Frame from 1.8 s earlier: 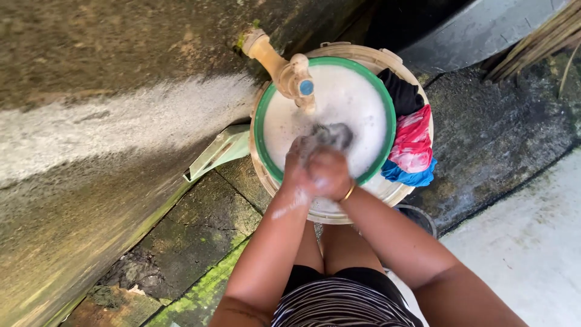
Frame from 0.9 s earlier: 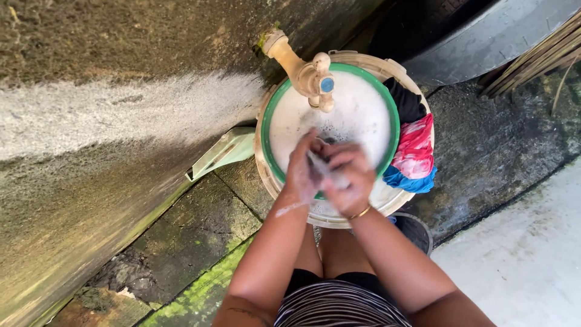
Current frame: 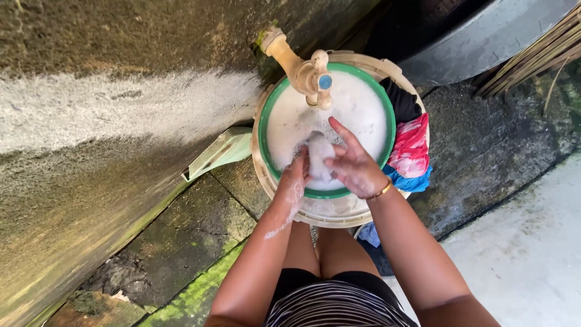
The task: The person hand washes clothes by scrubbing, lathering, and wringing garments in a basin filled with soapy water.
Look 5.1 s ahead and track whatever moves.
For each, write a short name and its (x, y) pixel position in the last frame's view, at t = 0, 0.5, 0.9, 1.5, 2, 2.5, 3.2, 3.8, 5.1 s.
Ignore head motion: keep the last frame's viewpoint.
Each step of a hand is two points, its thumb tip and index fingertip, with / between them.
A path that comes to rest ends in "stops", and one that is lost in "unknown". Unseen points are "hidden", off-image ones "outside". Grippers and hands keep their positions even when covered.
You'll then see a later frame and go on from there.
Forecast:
left hand: (304, 149)/(313, 147) (308, 142)/(317, 132) (307, 142)/(308, 139) (318, 143)/(327, 146) (283, 132)/(321, 122) (315, 143)/(328, 140) (299, 138)/(304, 141) (296, 136)/(298, 137) (311, 147)/(316, 151)
right hand: (331, 159)/(329, 125) (339, 173)/(333, 167) (338, 164)/(340, 147) (322, 147)/(330, 157) (334, 156)/(340, 135) (330, 147)/(332, 147) (291, 201)/(306, 190) (346, 140)/(347, 138) (291, 194)/(306, 192)

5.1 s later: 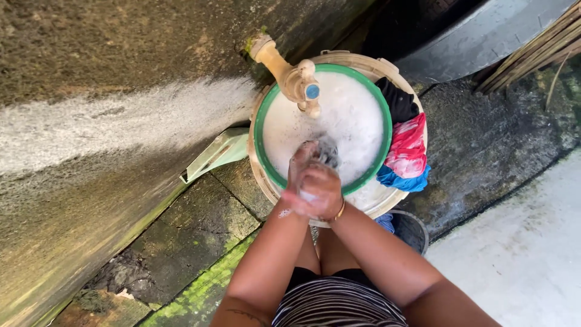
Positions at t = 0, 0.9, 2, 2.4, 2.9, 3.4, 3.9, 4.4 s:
gray garment: (324, 155) (329, 147) (312, 143) (318, 148) (317, 149) (326, 149) (311, 147) (327, 149)
left hand: (311, 146)/(316, 149) (316, 159)/(323, 160) (298, 138)/(308, 135) (298, 137)/(304, 141) (306, 139)/(318, 137) (317, 150)/(323, 151) (288, 130)/(311, 130) (315, 143)/(318, 142)
right hand: (290, 194)/(305, 192) (344, 169)/(342, 159) (318, 154)/(328, 136) (341, 144)/(343, 123) (334, 154)/(334, 126) (314, 156)/(317, 156) (327, 159)/(320, 152) (309, 162)/(316, 166)

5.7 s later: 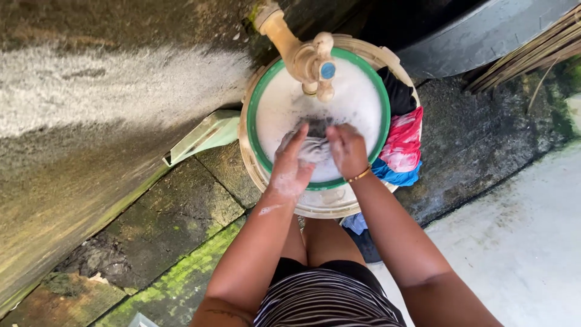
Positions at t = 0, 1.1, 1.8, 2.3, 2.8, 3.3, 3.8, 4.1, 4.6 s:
gray garment: (315, 143) (303, 131) (315, 141) (313, 139) (322, 152) (318, 135) (318, 143) (328, 146) (314, 150)
left hand: (305, 129)/(308, 124) (261, 113)/(292, 112) (305, 122)/(319, 122) (296, 131)/(309, 126) (302, 137)/(315, 133) (296, 122)/(308, 123) (306, 134)/(311, 131) (311, 136)/(321, 133) (285, 127)/(307, 128)
right hand: (333, 126)/(335, 135) (328, 138)/(335, 137) (311, 154)/(313, 150) (333, 139)/(320, 136) (302, 181)/(311, 173) (319, 140)/(329, 115) (299, 167)/(316, 170) (307, 172)/(311, 171) (328, 136)/(330, 142)

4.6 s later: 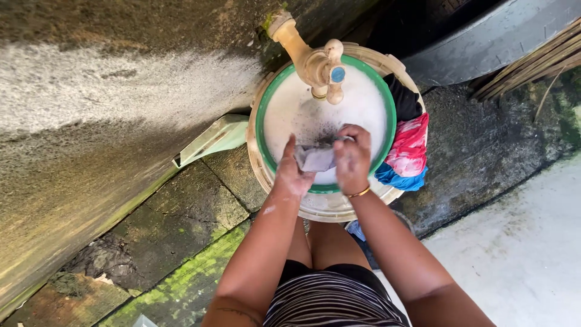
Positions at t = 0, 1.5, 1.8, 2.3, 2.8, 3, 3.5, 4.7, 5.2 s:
gray garment: (319, 156) (330, 152) (330, 154) (331, 158) (327, 153) (320, 151) (332, 142) (327, 155) (337, 154)
left hand: (290, 134)/(312, 135) (318, 146)/(322, 146) (322, 141)/(324, 136) (311, 139)/(320, 136) (311, 135)/(321, 137) (306, 131)/(315, 128) (323, 143)/(330, 144) (307, 143)/(318, 137) (324, 143)/(336, 135)
right hand: (333, 142)/(335, 148) (313, 167)/(315, 163) (338, 161)/(339, 129) (302, 185)/(317, 184) (331, 148)/(332, 131) (333, 158)/(332, 148) (320, 153)/(327, 161) (299, 194)/(321, 194) (327, 162)/(351, 127)

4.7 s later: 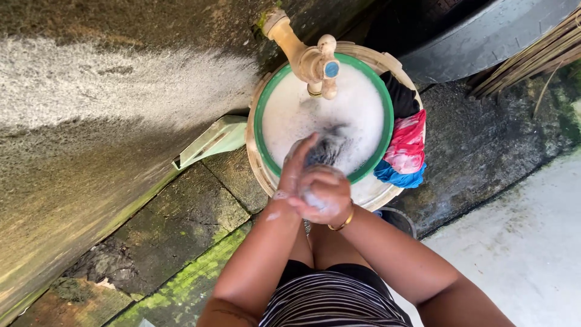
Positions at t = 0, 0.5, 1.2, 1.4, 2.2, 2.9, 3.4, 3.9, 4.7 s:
gray garment: (325, 154) (335, 153) (329, 159) (345, 155) (328, 149) (344, 153) (321, 134) (326, 150) (329, 155)
left hand: (305, 143)/(316, 137) (322, 142)/(333, 134) (319, 136)/(326, 140) (328, 157)/(327, 162) (312, 138)/(317, 147) (344, 177)/(337, 173) (296, 118)/(315, 113) (317, 120)/(326, 122) (322, 163)/(330, 128)
right hand: (298, 193)/(320, 193) (325, 161)/(348, 126) (327, 160)/(336, 143) (358, 138)/(360, 136) (345, 155)/(358, 157) (363, 111)/(371, 125) (340, 153)/(346, 146) (337, 141)/(337, 129) (326, 162)/(326, 137)

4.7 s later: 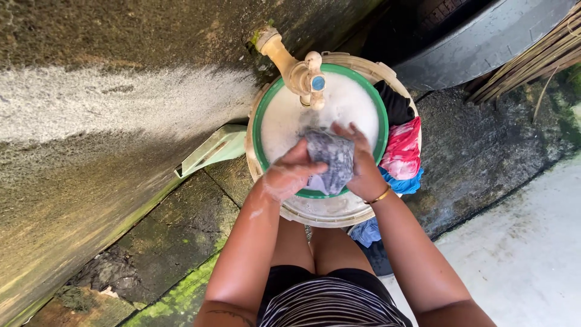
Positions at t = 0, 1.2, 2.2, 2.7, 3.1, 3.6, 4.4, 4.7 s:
gray garment: (329, 160) (331, 159) (325, 129) (331, 136) (324, 139) (329, 143) (322, 152) (324, 145)
left hand: (321, 167)/(329, 134) (323, 148)/(332, 151) (294, 129)/(304, 128) (312, 151)/(326, 150) (307, 139)/(317, 133) (302, 156)/(318, 143) (306, 137)/(319, 135) (316, 148)/(322, 139)
right hand: (326, 167)/(325, 142) (301, 184)/(317, 190) (326, 146)/(323, 151) (294, 180)/(308, 184) (315, 155)/(324, 141) (292, 175)/(314, 186) (333, 148)/(336, 152) (316, 152)/(320, 154)

